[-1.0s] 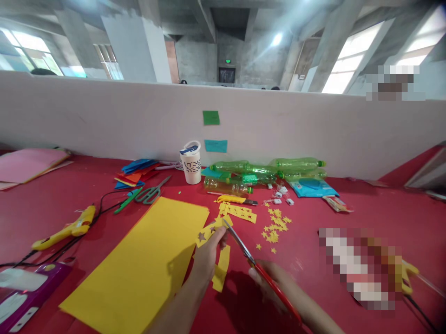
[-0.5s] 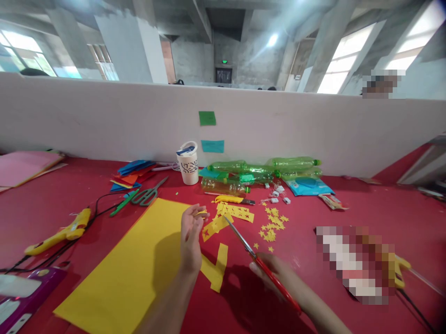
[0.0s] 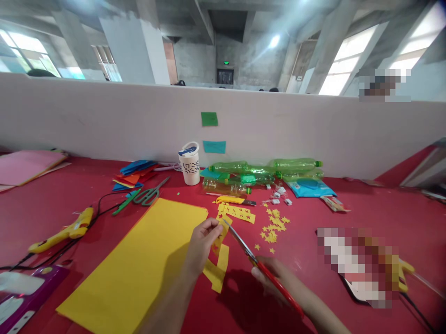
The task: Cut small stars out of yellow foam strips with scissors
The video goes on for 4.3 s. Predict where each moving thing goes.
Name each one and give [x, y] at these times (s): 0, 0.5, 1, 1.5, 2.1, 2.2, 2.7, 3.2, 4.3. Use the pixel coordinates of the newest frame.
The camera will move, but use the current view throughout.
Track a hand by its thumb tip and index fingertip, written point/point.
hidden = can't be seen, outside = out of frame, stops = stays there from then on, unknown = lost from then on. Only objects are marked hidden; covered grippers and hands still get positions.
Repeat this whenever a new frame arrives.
yellow foam strip with star cutouts: [221, 233] [216, 239] [212, 243] [224, 240] [225, 241] [225, 241] [216, 234] [212, 221] [212, 220]
left hand: [222, 225]/[223, 231] [220, 228]/[217, 235] [219, 231]/[215, 237] [222, 227]/[222, 238] [222, 227]/[223, 237] [223, 228]/[223, 237] [219, 225]/[220, 230] [201, 216]/[203, 219] [216, 224]/[218, 236]
right hand: [251, 274]/[263, 281] [254, 277]/[265, 288] [251, 278]/[263, 290] [248, 274]/[254, 289] [247, 270]/[255, 289] [246, 271]/[254, 288] [248, 270]/[257, 285] [254, 258]/[258, 277] [248, 276]/[257, 290]

